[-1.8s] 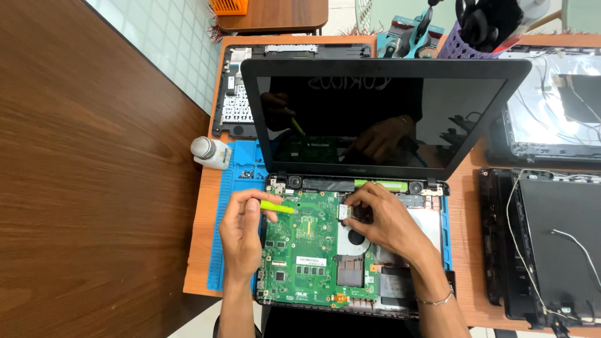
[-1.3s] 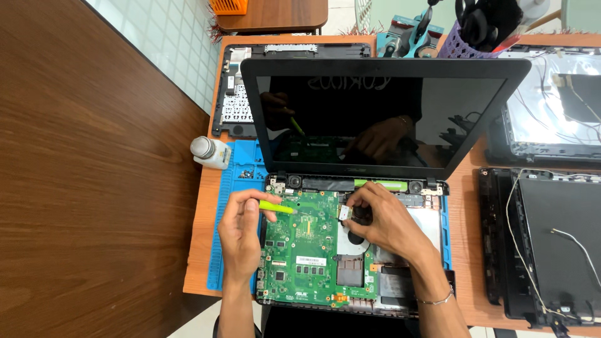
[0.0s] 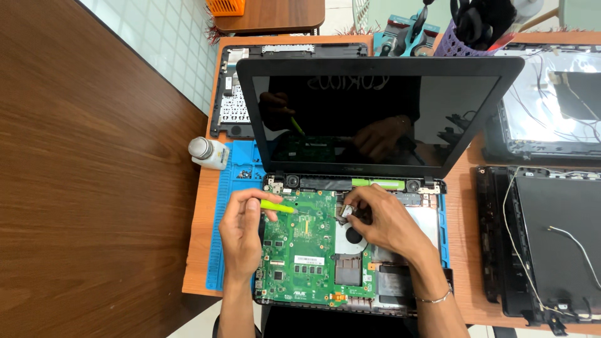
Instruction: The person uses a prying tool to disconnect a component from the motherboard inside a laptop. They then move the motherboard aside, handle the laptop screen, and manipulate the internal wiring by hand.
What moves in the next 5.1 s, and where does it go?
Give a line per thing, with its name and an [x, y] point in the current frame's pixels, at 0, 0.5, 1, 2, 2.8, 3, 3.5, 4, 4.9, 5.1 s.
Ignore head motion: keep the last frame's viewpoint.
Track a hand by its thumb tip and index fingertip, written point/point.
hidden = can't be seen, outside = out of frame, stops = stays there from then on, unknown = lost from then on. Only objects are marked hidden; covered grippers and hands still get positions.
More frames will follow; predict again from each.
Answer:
lime green screwdriver: [278, 207] [280, 206] [282, 208] [275, 209] [271, 214] [282, 220] [296, 220] [298, 218] [299, 193] [300, 168]
small wireless card with white label: [346, 212] [341, 211] [342, 214] [343, 210] [339, 206] [334, 208] [332, 211] [330, 212] [334, 188] [338, 166]
left hand: [255, 199]/[267, 197] [259, 198]/[271, 195] [261, 200]/[274, 198] [246, 201]/[252, 200] [280, 216]/[289, 219] [313, 225]/[310, 208] [327, 225]/[326, 201] [326, 224]/[323, 203] [327, 196]/[324, 175] [328, 172]/[326, 148]
right hand: [348, 219]/[351, 204] [347, 213]/[343, 202] [345, 215]/[343, 208] [346, 211]/[346, 206] [344, 213]/[342, 200] [341, 213]/[339, 202] [340, 219]/[335, 203] [338, 219]/[334, 205] [343, 198]/[344, 177] [347, 171]/[350, 148]

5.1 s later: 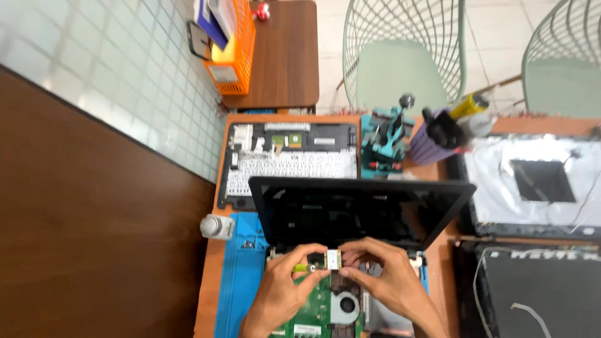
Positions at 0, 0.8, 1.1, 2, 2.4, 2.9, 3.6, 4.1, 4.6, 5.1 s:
lime green screwdriver: [303, 268] [266, 119] [280, 144] [287, 166] [264, 164] [233, 168] [318, 279] [335, 289] [342, 293] [344, 294]
small wireless card with white label: [333, 259] [297, 137] [297, 165] [303, 185] [303, 189] [303, 189] hidden hidden hidden hidden
left hand: [326, 272]/[323, 248] [289, 134]/[286, 117] [288, 154]/[287, 156] [293, 165]/[292, 166] [271, 165]/[277, 168] [227, 172]/[240, 179] [320, 280]/[319, 276] [342, 299]/[338, 283] [352, 301]/[344, 288] [349, 300]/[345, 292]
right hand: [341, 272]/[342, 250] [306, 138]/[305, 132] [306, 162]/[305, 159] [319, 179]/[310, 177] [320, 164]/[314, 162] [370, 135]/[357, 120] [376, 295]/[373, 284] [372, 301]/[369, 290] stops

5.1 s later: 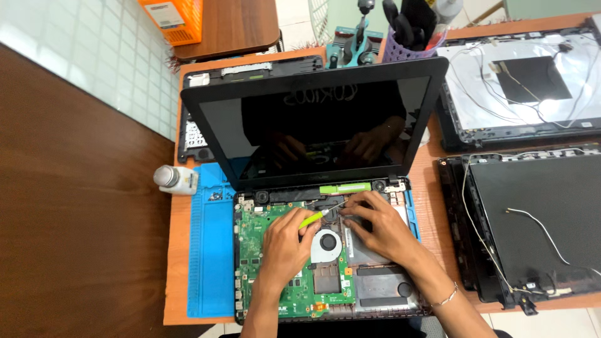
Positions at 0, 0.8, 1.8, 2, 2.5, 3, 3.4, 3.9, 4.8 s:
lime green screwdriver: [313, 219] [312, 225] [316, 218] [312, 215] [303, 218] [302, 221] [312, 229] [341, 245] [292, 231]
thin black antenna wire: [342, 214] [331, 209] [352, 201] [354, 199] [367, 201] [380, 201] [378, 203] [370, 219] [361, 244]
left hand: [319, 225]/[314, 218] [319, 230]/[314, 224] [322, 224]/[317, 217] [317, 221]/[314, 215] [313, 222]/[307, 216] [313, 223]/[307, 220] [323, 233]/[318, 226] [343, 251]/[340, 247] [292, 234]/[292, 229]
right hand: [348, 225]/[343, 213] [341, 227]/[336, 214] [357, 209]/[357, 201] [358, 209]/[358, 202] [369, 210]/[374, 198] [379, 207]/[384, 196] [380, 204]/[383, 198] [389, 208]/[388, 203] [364, 230]/[363, 217]

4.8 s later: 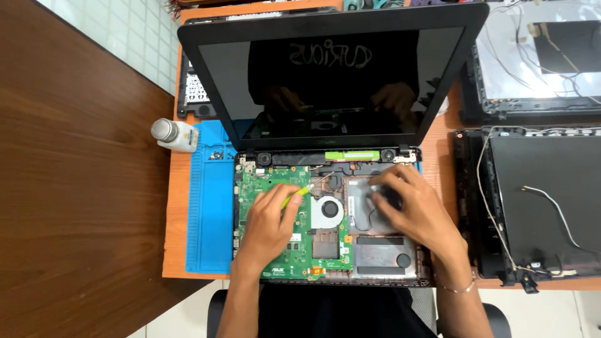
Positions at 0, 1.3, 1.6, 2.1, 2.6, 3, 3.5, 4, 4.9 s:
lime green screwdriver: [298, 194] [286, 220] [286, 220] [285, 222] [286, 222] [287, 222] [285, 222] [292, 250] [289, 242]
L-shaped green circuit board: [344, 261] [340, 267] [337, 269] [335, 271] [337, 273] [338, 273] [341, 270] [344, 259] [340, 236]
left hand: [298, 197]/[298, 192] [293, 220]/[291, 214] [294, 219]/[290, 214] [293, 221]/[289, 217] [294, 221]/[291, 217] [294, 221]/[292, 217] [292, 221]/[290, 217] [311, 253]/[306, 255] [306, 239]/[302, 244]
right hand: [374, 199]/[374, 185] [337, 246]/[348, 221] [327, 283]/[328, 265] [333, 284]/[332, 268] [335, 288]/[333, 271] [336, 287]/[334, 271] [338, 281]/[334, 266] [339, 272]/[330, 253] [351, 252]/[350, 206]

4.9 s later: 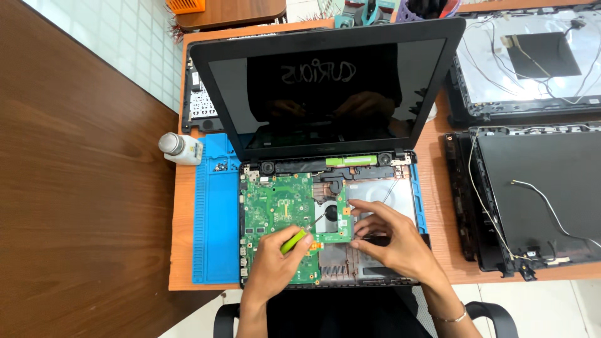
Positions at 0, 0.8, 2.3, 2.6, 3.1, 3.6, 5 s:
lime green screwdriver: [294, 241] [284, 208] outside [214, 50] [230, 67] [236, 69] outside
L-shaped green circuit board: [342, 233] [337, 204] outside [259, 60] [266, 74] [268, 71] [282, 58]
left hand: [309, 237]/[306, 243] [304, 205]/[301, 207] outside [222, 44]/[220, 54] [236, 65]/[237, 69] [241, 70]/[238, 72] outside/[150, 3]
right hand: [353, 247]/[349, 203] [350, 216]/[346, 182] outside/[263, 11] [283, 71]/[279, 74] [288, 81]/[282, 78] [290, 77]/[282, 71] outside

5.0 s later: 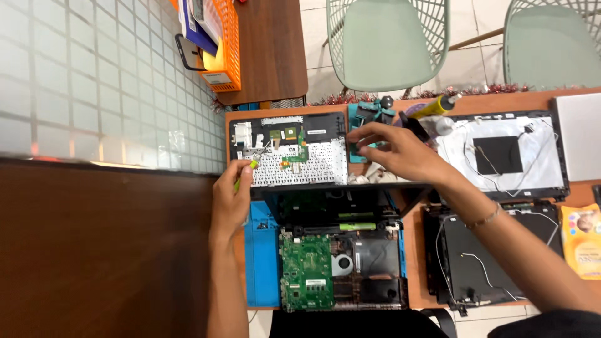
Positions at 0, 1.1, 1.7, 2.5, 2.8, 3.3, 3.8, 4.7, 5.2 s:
lime green screwdriver: [249, 169] [285, 244] [274, 237] [275, 230] [271, 233] [275, 242] [277, 247] [268, 266] [274, 265]
black ASUS laptop screen: [342, 204] [342, 204] [348, 195] [349, 199] [351, 207] [350, 207] [353, 220] [356, 274] [357, 283]
left hand: [249, 167]/[252, 166] [295, 235]/[291, 230] [282, 230]/[275, 211] [280, 223]/[279, 207] [274, 227]/[281, 211] [272, 227]/[280, 209] [270, 234]/[275, 213] [287, 260]/[288, 250] [290, 268]/[281, 261]
right hand: [361, 151]/[349, 137] [386, 230]/[395, 215] [400, 217]/[413, 196] [411, 221]/[410, 202] [427, 220]/[411, 208] [430, 218]/[409, 210] [438, 224]/[418, 218] [415, 251]/[412, 239] [415, 257]/[417, 243]

